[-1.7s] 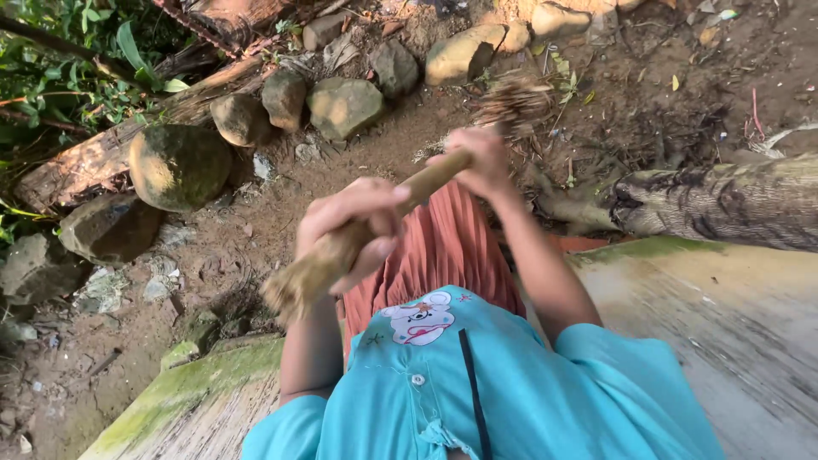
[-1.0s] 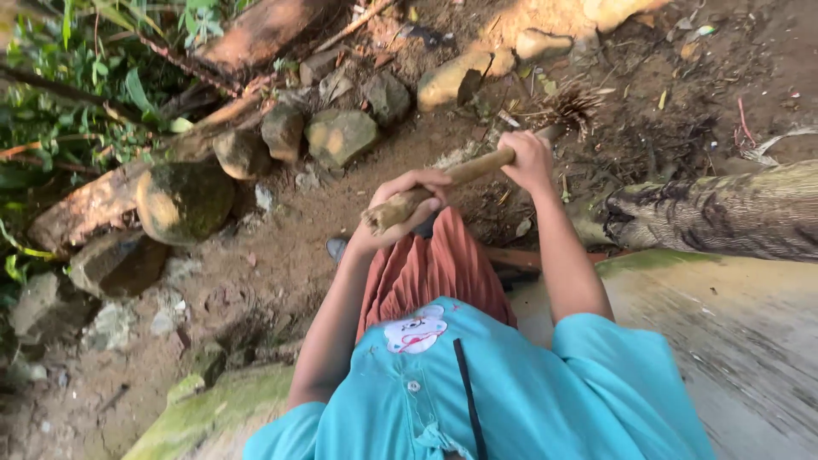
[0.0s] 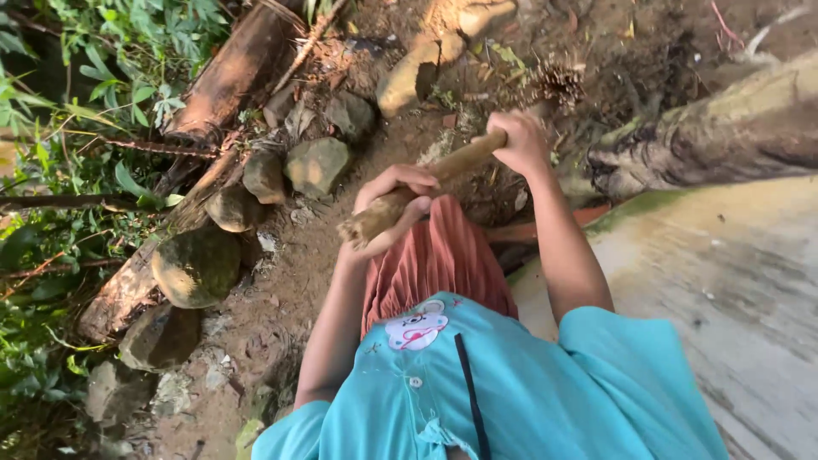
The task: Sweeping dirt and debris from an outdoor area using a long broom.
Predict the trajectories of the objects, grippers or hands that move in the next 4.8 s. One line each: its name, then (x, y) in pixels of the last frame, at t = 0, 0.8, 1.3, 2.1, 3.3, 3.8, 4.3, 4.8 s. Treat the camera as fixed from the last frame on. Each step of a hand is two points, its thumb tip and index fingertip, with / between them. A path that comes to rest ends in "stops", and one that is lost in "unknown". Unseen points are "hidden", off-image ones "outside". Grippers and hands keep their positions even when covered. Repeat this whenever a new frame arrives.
long wooden-handled stick broom: (463, 160) (510, 108) outside outside (518, 68) outside outside (512, 0)
left hand: (428, 201)/(427, 186) (500, 122)/(513, 105) outside outside (541, 39)/(572, 30) outside outside outside
right hand: (480, 140)/(494, 136) (501, 108)/(527, 107) (476, 70)/(491, 78) (517, 10)/(528, 41) (510, 86)/(512, 92) (505, 13)/(517, 40) outside (489, 33)/(494, 55)

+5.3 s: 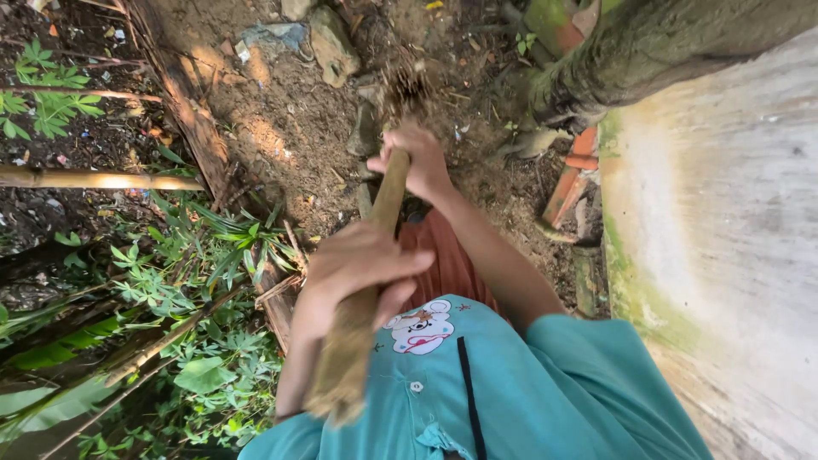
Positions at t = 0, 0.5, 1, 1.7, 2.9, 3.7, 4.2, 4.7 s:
long wooden-handled stick broom: (387, 204) (418, 176) (445, 188) (469, 238) (480, 212) (352, 365) outside (303, 376)
left hand: (423, 280)/(429, 260) (441, 218)/(444, 187) (502, 233)/(431, 221) (498, 258)/(469, 251) (527, 272)/(509, 269) (368, 400)/(342, 405) outside (311, 416)/(289, 421)
right hand: (367, 166)/(390, 160) (401, 165)/(416, 160) (435, 166)/(428, 154) (447, 221)/(454, 217) (453, 191)/(461, 169) (366, 352)/(356, 334) (329, 429)/(319, 403) (321, 356)/(312, 339)

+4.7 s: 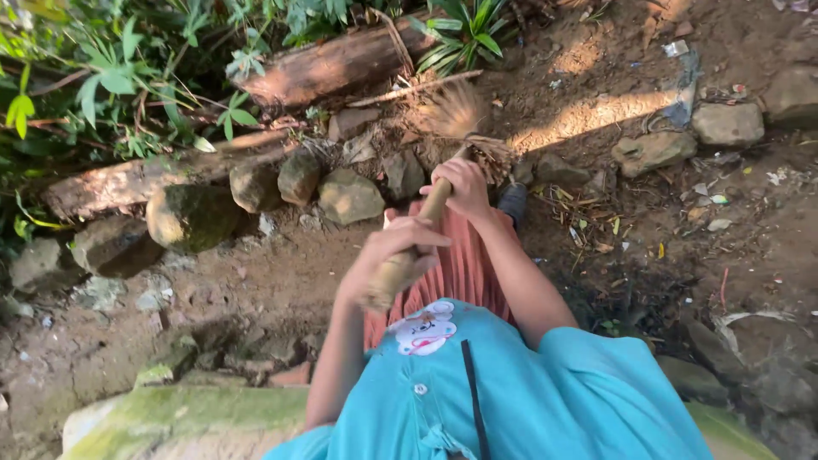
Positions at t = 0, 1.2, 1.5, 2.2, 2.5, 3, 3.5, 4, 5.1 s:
long wooden-handled stick broom: (433, 204) (536, 193) (528, 158) (550, 177) (573, 148) (588, 178) (613, 171) (601, 158) (679, 218)
left hand: (441, 266)/(446, 248) (550, 258)/(548, 248) (583, 209)/(596, 193) (633, 228)/(637, 221) (612, 200)/(619, 187) (690, 254)/(695, 240) (641, 227)/(643, 214) (658, 211)/(672, 194) (720, 224)/(738, 218)
right hand: (418, 191)/(438, 182) (506, 174)/(531, 168) (479, 162)/(494, 155) (492, 171)/(516, 160) (526, 141)/(541, 131) (522, 170)/(546, 156) (565, 160)/(587, 154) (542, 151)/(556, 150) (640, 218)/(650, 219)

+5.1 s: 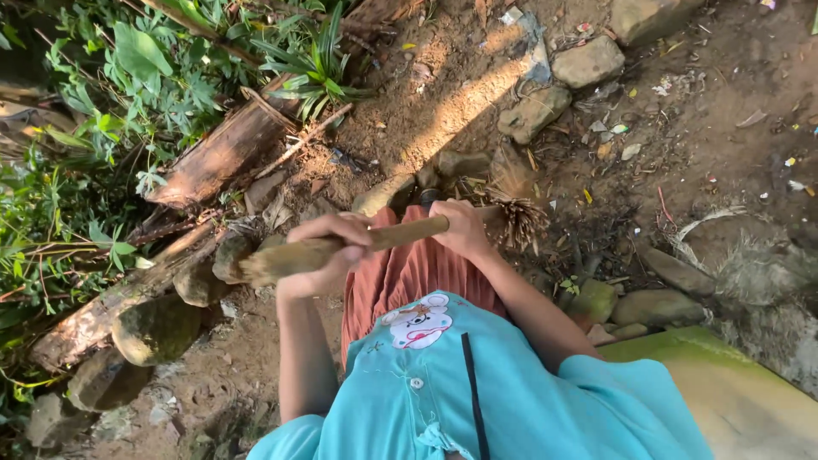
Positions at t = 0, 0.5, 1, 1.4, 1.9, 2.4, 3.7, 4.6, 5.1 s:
long wooden-handled stick broom: (409, 231) (396, 170) (412, 217) (373, 88) outside outside outside outside outside
left hand: (364, 255)/(367, 249) (422, 240)/(425, 223) (362, 243)/(360, 230) (395, 129)/(395, 109) outside outside outside outside outside
right hand: (427, 224)/(436, 221) (366, 167)/(385, 155) (434, 206)/(449, 201) (353, 104)/(374, 91) (399, 7)/(424, 6) outside outside outside outside

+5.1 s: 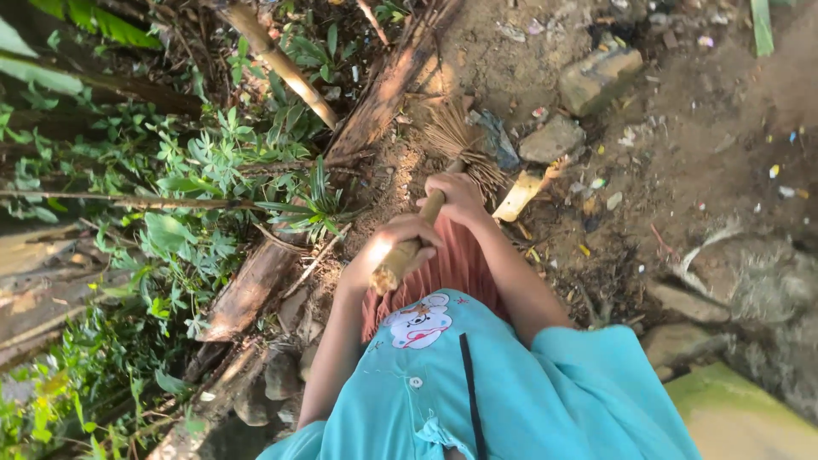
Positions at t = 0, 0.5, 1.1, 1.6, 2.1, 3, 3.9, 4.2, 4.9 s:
long wooden-handled stick broom: (431, 207) (425, 154) (448, 140) (465, 113) (460, 126) (507, 99) (489, 190) (442, 211) (461, 242)
left hand: (431, 253)/(434, 243) (431, 193)/(431, 181) (421, 152)/(419, 132) (491, 135)/(497, 106) (456, 111)/(455, 97) (518, 82)/(520, 63) (483, 219)/(488, 210) (450, 265)/(455, 255) (452, 300)/(456, 293)
right hand: (414, 208)/(433, 198) (409, 153)/(430, 139) (453, 141)/(466, 136) (448, 132)/(451, 122) (459, 135)/(469, 126) (498, 106)/(512, 99) (475, 174)/(496, 172) (414, 195)/(435, 193) (442, 213)/(468, 212)

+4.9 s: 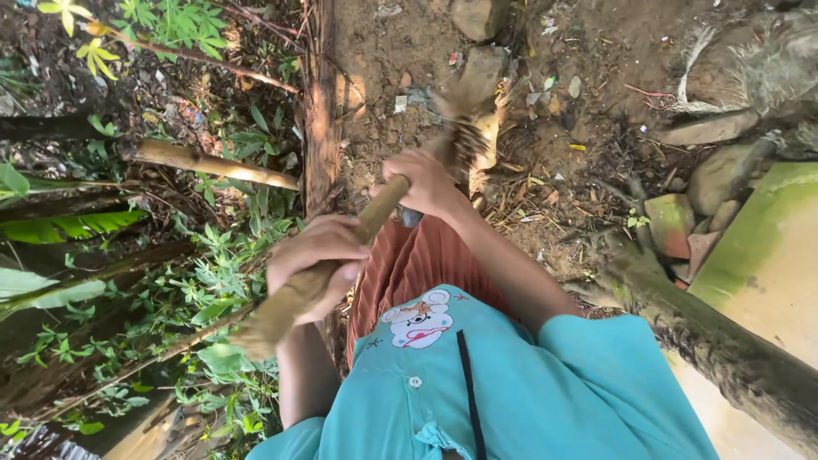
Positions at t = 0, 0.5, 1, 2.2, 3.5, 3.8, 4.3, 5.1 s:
long wooden-handled stick broom: (380, 210) (452, 105) (452, 7) (659, 89) (658, 153) (615, 139) (713, 80) (680, 47)
left hand: (364, 263)/(361, 254) (440, 113)/(450, 96) (499, 10)/outside (691, 42)/(725, 37) (710, 119)/(737, 120) (653, 130)/(679, 133) (761, 120)/(810, 117) (719, 91)/(762, 89)
right hand: (371, 196)/(394, 181) (451, 118)/(456, 109) (414, 48)/(437, 37) (616, 108)/(637, 106) (620, 148)/(626, 160) (573, 131)/(586, 129) (663, 50)/(664, 70) (630, 19)/(637, 26)

